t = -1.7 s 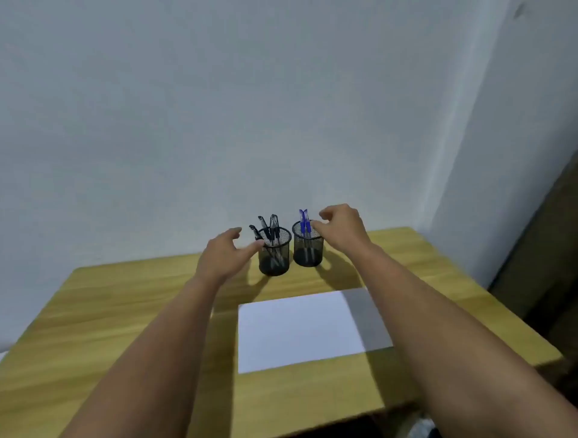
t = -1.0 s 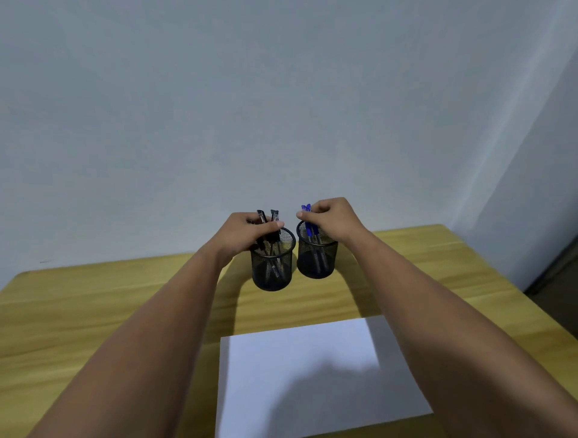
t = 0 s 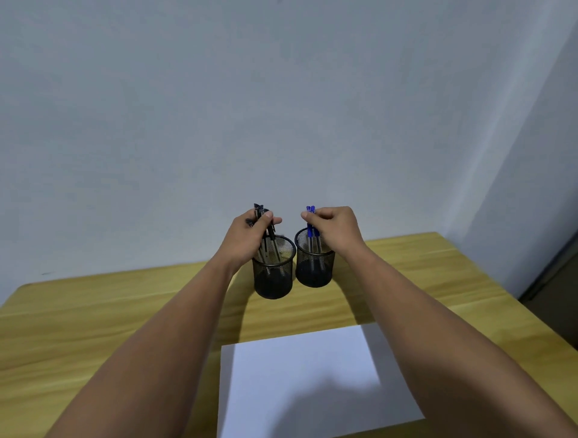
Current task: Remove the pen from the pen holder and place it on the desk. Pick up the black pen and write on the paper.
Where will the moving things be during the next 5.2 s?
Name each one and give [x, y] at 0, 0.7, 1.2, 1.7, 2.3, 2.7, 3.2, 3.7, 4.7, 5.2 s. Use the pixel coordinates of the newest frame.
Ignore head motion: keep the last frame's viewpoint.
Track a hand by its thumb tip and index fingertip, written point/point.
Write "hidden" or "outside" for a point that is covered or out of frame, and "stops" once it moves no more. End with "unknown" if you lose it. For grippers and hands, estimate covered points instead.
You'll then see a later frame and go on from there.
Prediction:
black gel pen: [271, 237] [172, 265] [122, 386] [133, 397] [137, 393] [206, 341] [286, 280] [380, 259] [323, 328] [304, 313]
black gel pen: [263, 237] [163, 258] [111, 378] [119, 366] [114, 368] stops
pair of blue pens: [313, 237] [224, 253] [137, 395] [106, 434] outside stops
clear pen cap with black clip: hidden hidden hidden hidden hidden hidden [250, 320] [201, 313] [205, 335] [205, 335]
left hand: [269, 210]/[273, 218] [176, 208]/[183, 225] [137, 323]/[123, 343] [119, 346]/[111, 352] [99, 353]/[104, 338] [171, 331]/[180, 294] [251, 318]/[237, 354] [198, 321]/[197, 312] [255, 378]/[251, 339] [255, 382]/[252, 339]
right hand: [302, 212]/[304, 221] [219, 194]/[233, 212] [149, 334]/[177, 334] [138, 341]/[156, 346] [108, 372]/[130, 367] [182, 336]/[186, 343] [271, 279]/[264, 294] [371, 255]/[360, 257] [312, 340]/[308, 325] [296, 310]/[284, 304]

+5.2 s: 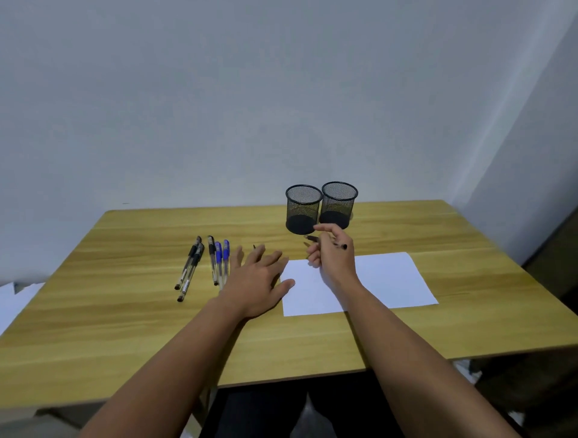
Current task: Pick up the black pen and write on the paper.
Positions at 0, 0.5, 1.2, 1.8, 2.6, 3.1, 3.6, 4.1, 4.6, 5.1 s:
black gel pen: [327, 242] [312, 238] [308, 249] [306, 250] [310, 247] [312, 245] [312, 245] [312, 245] [321, 241] [329, 227]
right hand: [322, 237]/[312, 232] [304, 233]/[294, 240] [283, 247]/[292, 260] [285, 248]/[292, 263] [293, 246]/[302, 262] [297, 245]/[305, 259] [297, 245]/[306, 259] [299, 246]/[310, 259] [303, 240]/[310, 255] [304, 218]/[310, 236]

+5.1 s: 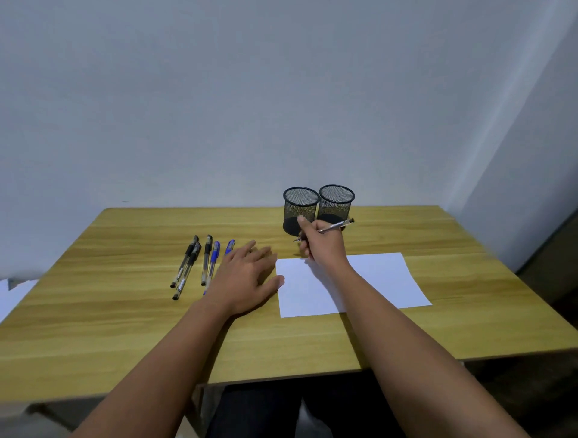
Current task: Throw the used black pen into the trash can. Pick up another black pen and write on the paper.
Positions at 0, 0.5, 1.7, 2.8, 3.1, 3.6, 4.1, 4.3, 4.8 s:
black gel pen: [325, 229] [319, 228] [319, 237] outside hidden hidden hidden hidden hidden
clear pen cap with black clip: [251, 249] [255, 250] [296, 228] hidden hidden hidden hidden hidden hidden
left hand: [280, 276]/[276, 255] [252, 255]/[251, 259] [290, 231]/[291, 226] [561, 340]/[532, 323] [558, 332]/[532, 312] [547, 314]/[519, 294] [314, 230]/[307, 227] [222, 234]/[221, 225] [185, 246]/[183, 247]
right hand: [300, 220]/[306, 238] [315, 214]/[311, 226] [324, 246]/[324, 245] outside outside outside [371, 233]/[369, 243] [265, 229]/[263, 234] [202, 248]/[207, 242]

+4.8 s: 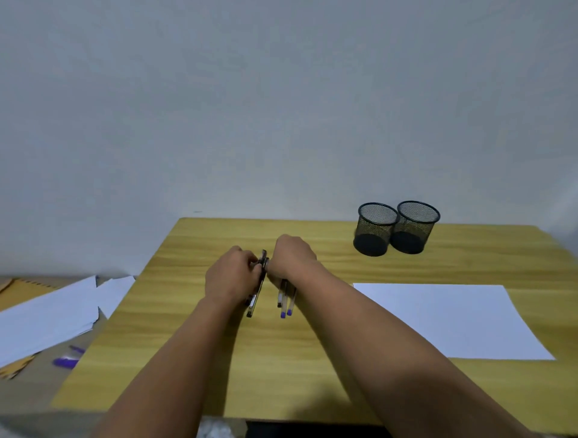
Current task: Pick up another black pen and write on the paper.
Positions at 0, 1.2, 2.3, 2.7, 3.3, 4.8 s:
black gel pen: [281, 294] [269, 291] [321, 250] [409, 240] [466, 243] [424, 274]
clear pen cap with black clip: hidden hidden [289, 251] [371, 248] [317, 266] [316, 267]
left hand: [259, 262]/[256, 262] [246, 268]/[245, 265] [294, 254]/[297, 244] [363, 250]/[366, 259] [316, 262]/[316, 262] [368, 305]/[358, 285]
right hand: [275, 264]/[281, 259] [266, 270]/[269, 271] [319, 242]/[322, 240] [377, 222]/[368, 238] [429, 226]/[423, 235] [383, 259]/[388, 277]

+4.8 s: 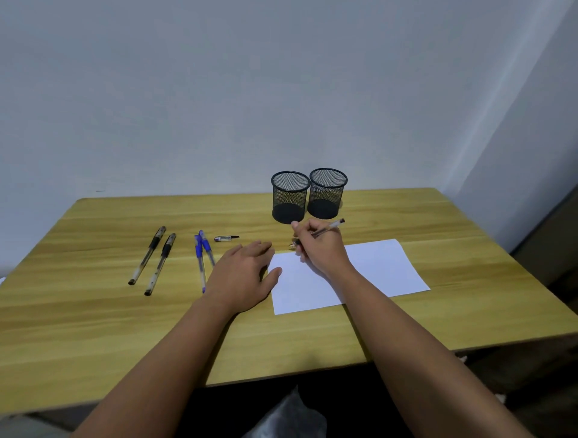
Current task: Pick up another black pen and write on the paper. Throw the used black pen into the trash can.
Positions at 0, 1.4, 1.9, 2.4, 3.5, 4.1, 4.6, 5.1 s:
black gel pen: [318, 233] [313, 236] [320, 235] [314, 236] [315, 234] [316, 234] [344, 216] [320, 207]
left hand: [277, 270]/[272, 252] [276, 269]/[270, 248] [276, 270]/[270, 249] [276, 270]/[270, 249] [276, 269]/[270, 249] [276, 269]/[270, 249] [276, 270]/[270, 252] [222, 238]/[225, 232]
right hand: [293, 225]/[297, 241] [293, 233]/[301, 250] [286, 227]/[298, 248] [292, 238]/[303, 252] [295, 239]/[307, 250] [301, 238]/[312, 250] [318, 199]/[318, 220] [307, 195]/[308, 204]

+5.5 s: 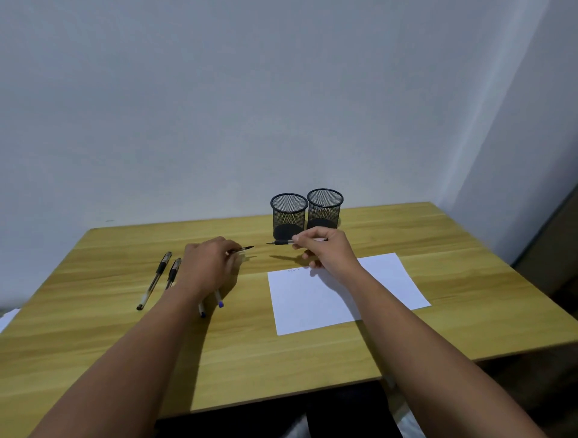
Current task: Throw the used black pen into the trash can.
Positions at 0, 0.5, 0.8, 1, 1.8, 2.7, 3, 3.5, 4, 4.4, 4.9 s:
black gel pen: [298, 241] [288, 243] [291, 236] [299, 244] [287, 185] [283, 207] stops
black gel pen: [172, 277] [172, 277] [172, 277] [172, 277] [172, 277] [172, 277] [104, 290] [105, 276] [195, 229] [377, 201] [363, 228]
clear pen cap with black clip: [241, 249] [254, 242] [270, 236] [276, 231] [286, 168] hidden hidden hidden hidden hidden hidden
clear pen cap with black clip: hidden hidden hidden hidden hidden hidden hidden hidden [212, 228] [254, 244] [241, 261]
left hand: [236, 251]/[240, 248] [249, 243]/[257, 240] [260, 235]/[265, 243] [271, 227]/[274, 228] [300, 220]/[280, 196] [162, 254]/[158, 246] [157, 272]/[154, 268] [157, 261]/[150, 251] [221, 229]/[224, 225] [257, 250]/[255, 259] [240, 260]/[239, 258]
right hand: [295, 239]/[296, 241] [291, 244]/[292, 243] [290, 236]/[292, 238] [294, 243]/[294, 240] [287, 195]/[289, 191] [208, 234]/[204, 238] [166, 280]/[177, 278] [160, 267]/[173, 270] [246, 205]/[250, 209] [364, 199]/[357, 200] [344, 220]/[343, 229]

